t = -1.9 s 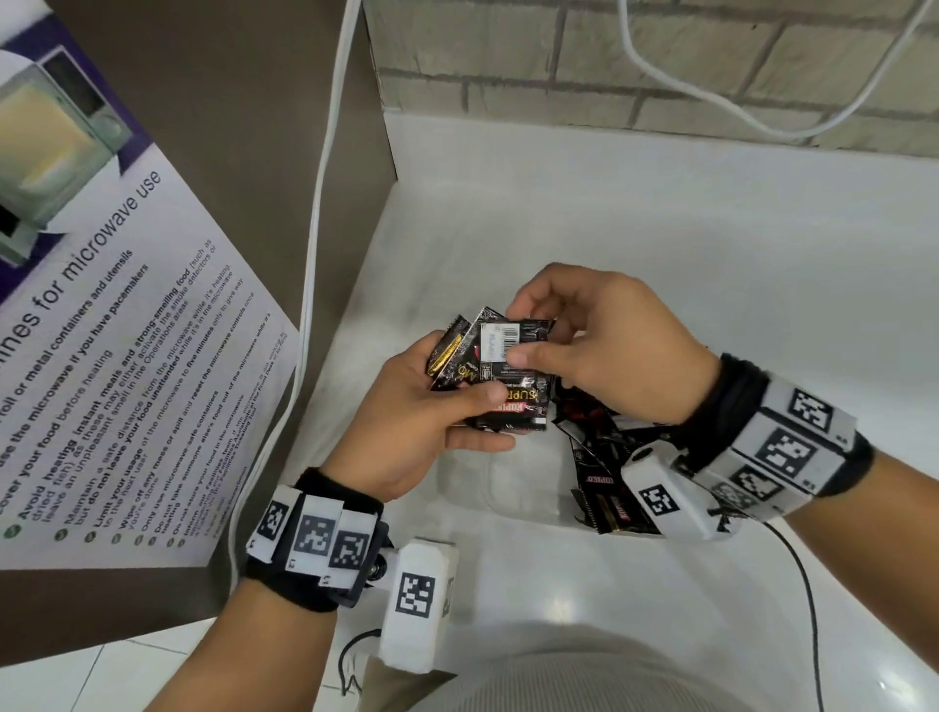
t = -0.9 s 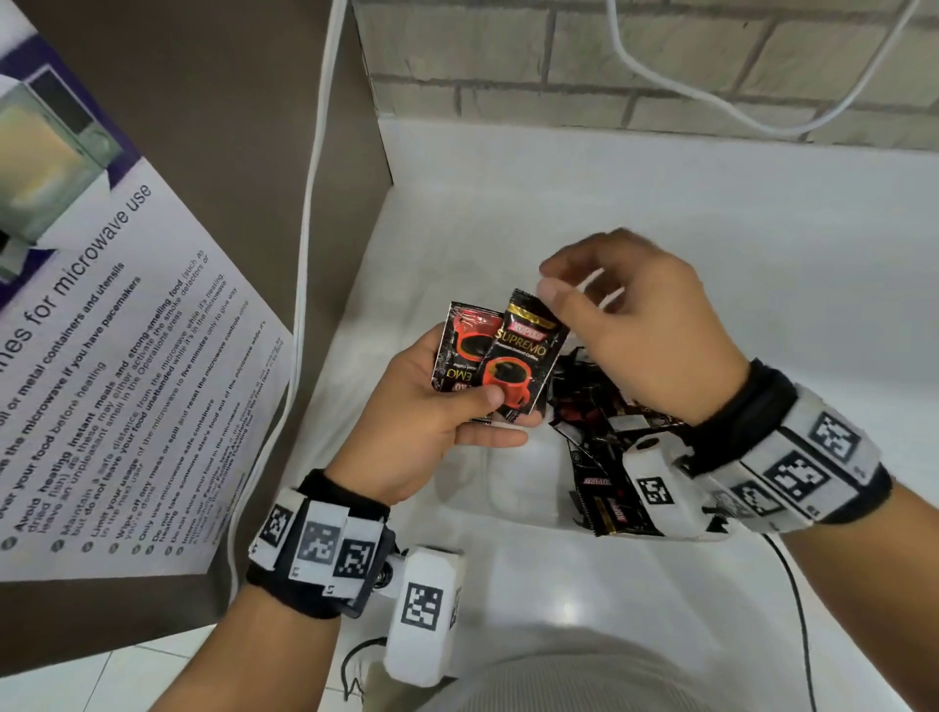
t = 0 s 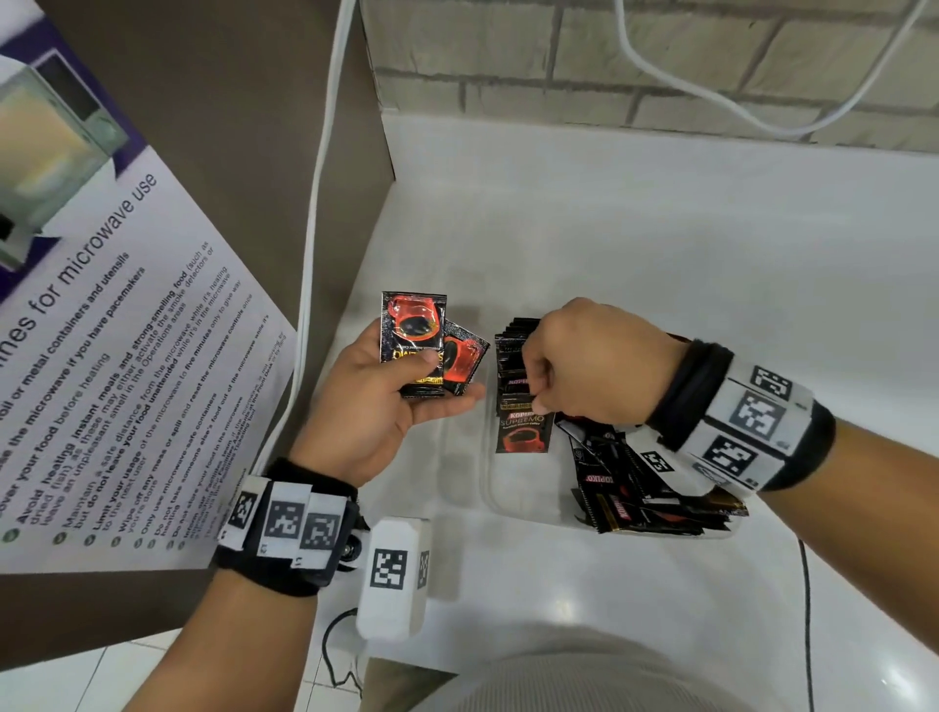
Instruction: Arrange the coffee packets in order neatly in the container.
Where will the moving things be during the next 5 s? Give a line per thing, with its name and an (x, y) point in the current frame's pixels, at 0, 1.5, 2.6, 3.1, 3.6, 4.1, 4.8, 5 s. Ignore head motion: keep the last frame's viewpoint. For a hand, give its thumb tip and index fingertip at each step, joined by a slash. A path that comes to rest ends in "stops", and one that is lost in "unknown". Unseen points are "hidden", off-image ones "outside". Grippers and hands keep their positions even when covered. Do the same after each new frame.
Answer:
black and red coffee packet: (412, 341) (525, 351) (548, 388) (634, 347) (569, 377) (540, 444) (528, 415) (529, 400)
black and red coffee packet: (459, 358) (446, 336) (481, 360) (522, 403) (526, 427) hidden hidden hidden
left hand: (437, 356)/(444, 326) (500, 364)/(465, 331) (479, 342)/(479, 346) (508, 402)/(517, 377) (509, 398)/(504, 349) (506, 402)/(511, 320) (531, 427)/(541, 314) (523, 418)/(543, 314)
right hand: (537, 400)/(539, 392) (545, 358)/(535, 312) (559, 335)/(563, 334) (659, 298)/(663, 300) (600, 357)/(607, 351) (554, 413)/(548, 409) (544, 389)/(544, 385) (587, 322)/(594, 314)

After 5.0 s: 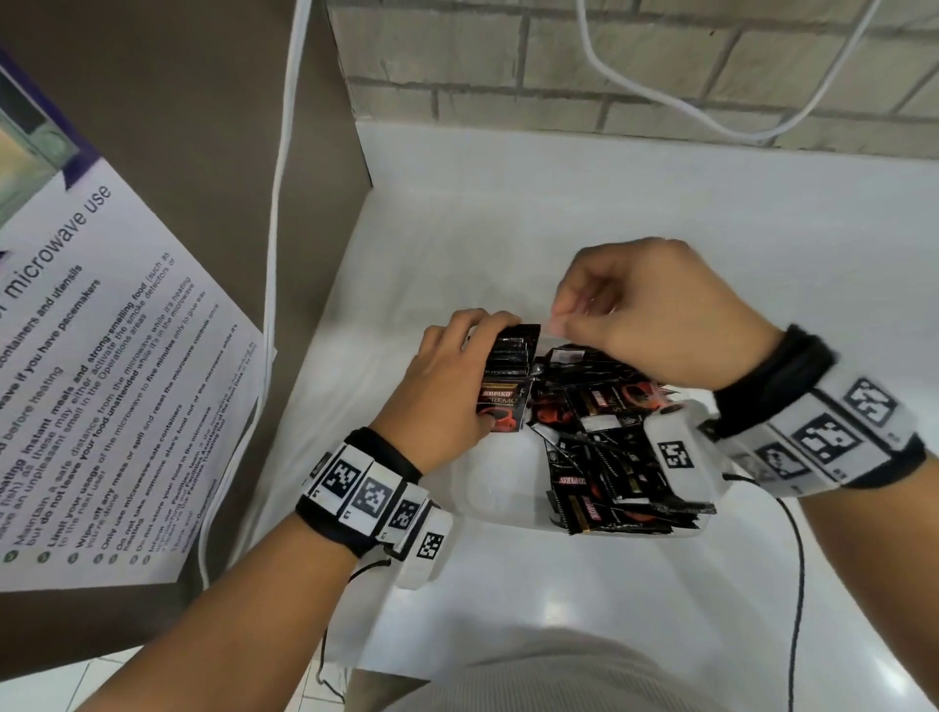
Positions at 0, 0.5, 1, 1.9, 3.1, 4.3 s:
bunch of black coffee packets: (587, 370) (587, 370) (577, 376) (569, 376) (632, 312) (647, 277)
left hand: (497, 423)/(514, 319) (499, 418)/(508, 306) (499, 419)/(506, 309) (498, 416)/(508, 324) (507, 418)/(505, 316) (529, 394)/(484, 272)
right hand: (553, 327)/(559, 318) (575, 411)/(570, 339) (593, 384)/(542, 353) (581, 383)/(572, 359) (610, 339)/(628, 322) (623, 300)/(621, 275)

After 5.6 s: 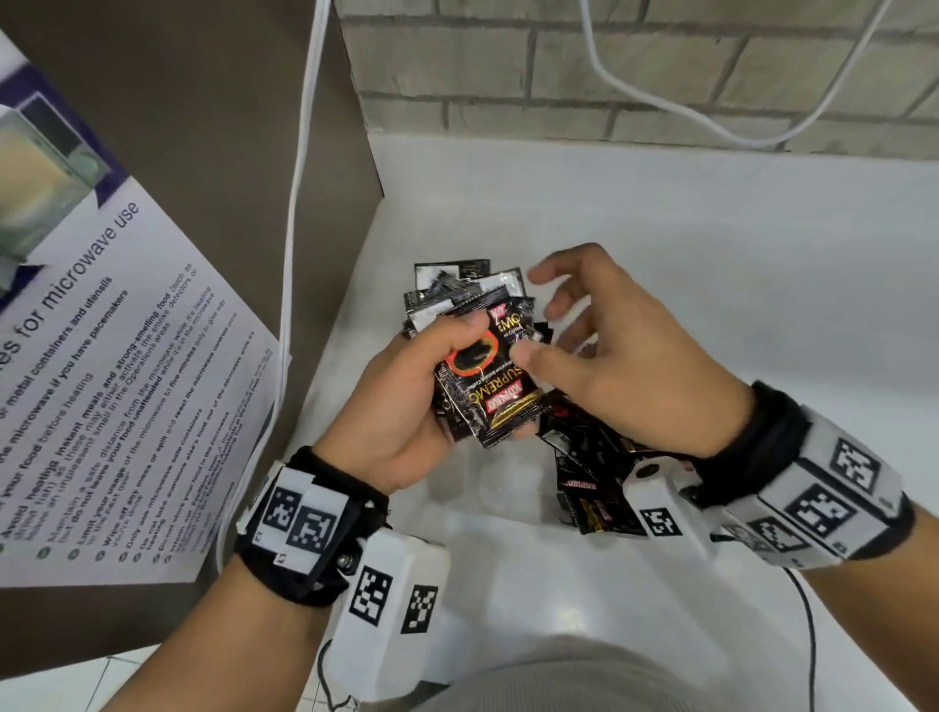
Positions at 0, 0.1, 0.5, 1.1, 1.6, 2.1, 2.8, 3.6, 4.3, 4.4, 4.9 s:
bunch of black coffee packets: (472, 346) (466, 341) (469, 348) (391, 352) (410, 365) (409, 367) (436, 352) (455, 370) (407, 365) (413, 370) (419, 371)
black and red coffee packet: (491, 385) (490, 388) (520, 351) (533, 391) (512, 408) (493, 418) (504, 422) hidden hidden hidden hidden
black and red coffee packet: hidden hidden hidden (421, 386) (435, 405) (435, 404) (521, 283) (506, 371) (501, 434) (504, 446) (505, 414)
black and red coffee packet: hidden hidden hidden hidden hidden hidden hidden (445, 376) (399, 368) (405, 375) (409, 376)
left hand: (493, 322)/(509, 320) (489, 325)/(494, 303) (487, 323)/(512, 316) (417, 339)/(422, 320) (432, 352)/(436, 337) (431, 351)/(432, 336) (441, 313)/(466, 311) (500, 410)/(486, 334) (444, 378)/(430, 343) (449, 385)/(434, 348) (456, 388)/(441, 348)
right hand: (508, 355)/(527, 271) (491, 384)/(531, 303) (533, 349)/(519, 317) (543, 373)/(544, 363) (525, 400)/(534, 387) (504, 432)/(507, 432) (543, 302)/(561, 282) (514, 311)/(516, 303) (507, 425)/(510, 415) (510, 419)/(514, 415) (521, 392)/(531, 387)

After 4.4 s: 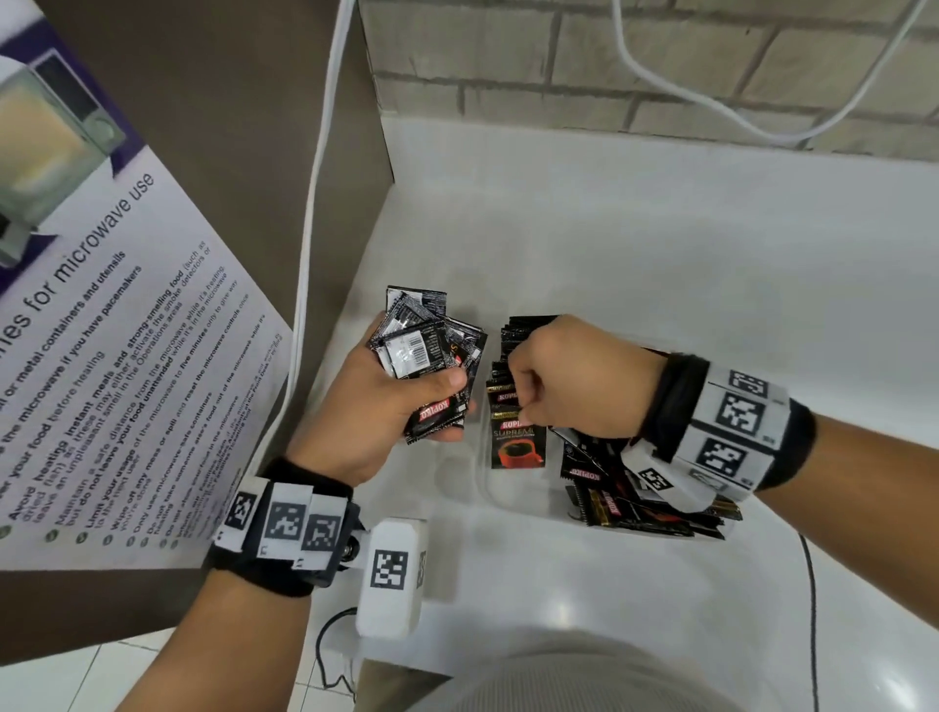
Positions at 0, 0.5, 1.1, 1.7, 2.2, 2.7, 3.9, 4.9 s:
bunch of black coffee packets: (427, 360) (433, 361) (462, 359) (477, 362) (469, 359) (411, 335) (429, 349) (430, 349)
black and red coffee packet: (518, 439) (520, 407) (535, 408) (535, 408) hidden hidden hidden hidden
black and red coffee packet: (418, 364) (423, 365) (477, 369) (527, 292) (525, 368) (535, 392) (516, 417) (516, 419)
black and red coffee packet: hidden hidden hidden hidden (452, 358) (391, 333) (409, 348) (410, 348)
left hand: (465, 376)/(448, 338) (472, 379)/(455, 338) (518, 405)/(494, 335) (478, 321)/(494, 327) (513, 395)/(502, 327) (444, 339)/(427, 309) (458, 359)/(442, 323) (459, 358)/(443, 324)
right hand: (523, 412)/(528, 408) (535, 385)/(547, 381) (494, 341)/(524, 306) (553, 294)/(562, 273) (540, 309)/(537, 287) (545, 362)/(549, 354) (533, 387)/(535, 388) (506, 460)/(499, 438)

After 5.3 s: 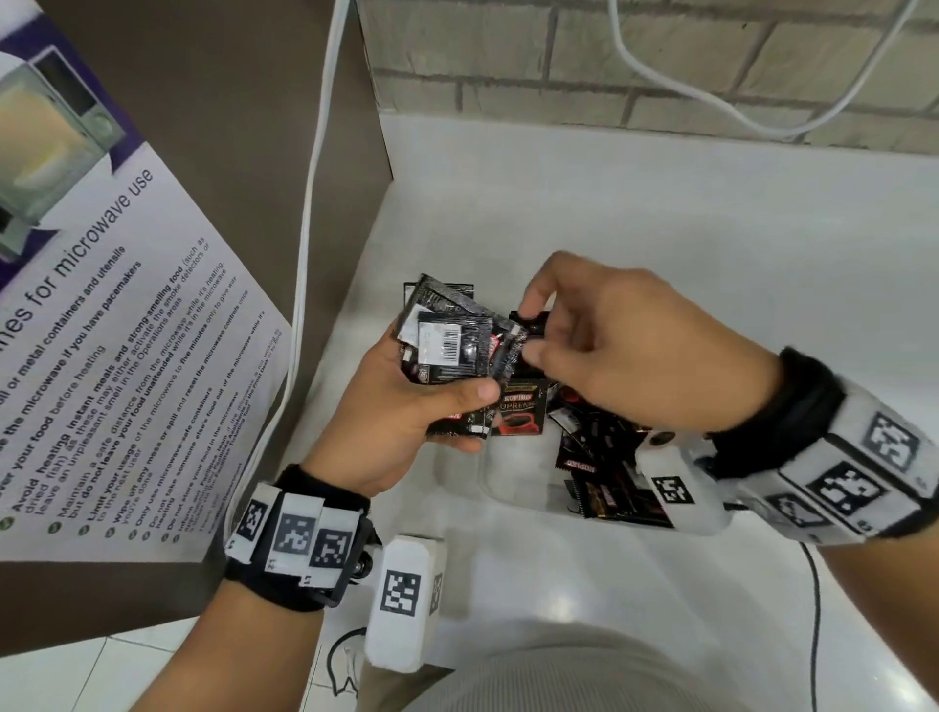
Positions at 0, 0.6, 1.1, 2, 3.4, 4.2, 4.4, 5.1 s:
bunch of black coffee packets: (453, 352) (486, 364) (482, 349) (421, 326) (429, 340) (471, 354) (469, 351) (417, 348)
black and red coffee packet: (452, 354) (542, 367) (527, 377) (545, 355) (517, 415) hidden hidden hidden
black and red coffee packet: hidden hidden hidden (440, 345) (452, 364) (518, 354) (519, 359) (534, 393)
left hand: (502, 388)/(475, 330) (505, 344)/(512, 332) (495, 340)/(506, 318) (456, 352)/(430, 298) (482, 378)/(449, 317) (478, 329)/(502, 323) (509, 367)/(506, 324) (438, 341)/(431, 312)
right hand: (522, 346)/(523, 314) (557, 345)/(568, 330) (549, 371)/(542, 362) (564, 330)/(573, 324) (514, 340)/(535, 332) (566, 354)/(549, 350) (584, 353)/(544, 347) (544, 374)/(550, 363)

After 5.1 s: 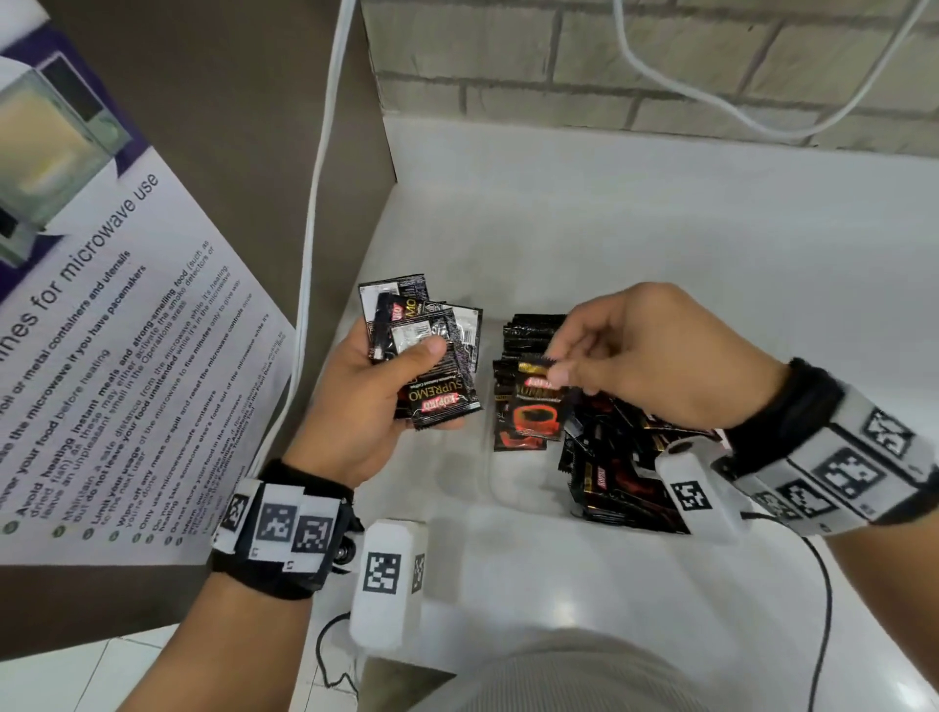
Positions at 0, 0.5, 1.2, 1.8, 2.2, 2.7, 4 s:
bunch of black coffee packets: (421, 351) (421, 353) (427, 357) (465, 357) (482, 370) (465, 351) (424, 355)
black and red coffee packet: (538, 398) (519, 416) (531, 464) (531, 464) (531, 464) (531, 464) hidden
black and red coffee packet: (433, 376) (433, 376) (443, 380) (513, 387) (530, 343) (529, 347) (518, 436)
left hand: (442, 345)/(435, 315) (442, 345)/(436, 318) (451, 353)/(444, 324) (463, 320)/(487, 314) (488, 372)/(506, 333) (507, 381)/(504, 324) (447, 369)/(435, 330)
right hand: (548, 378)/(554, 367) (540, 403)/(537, 403) (524, 391)/(544, 382) (529, 388)/(530, 313) (564, 341)/(546, 326) (570, 288)/(566, 257) (544, 416)/(536, 420)

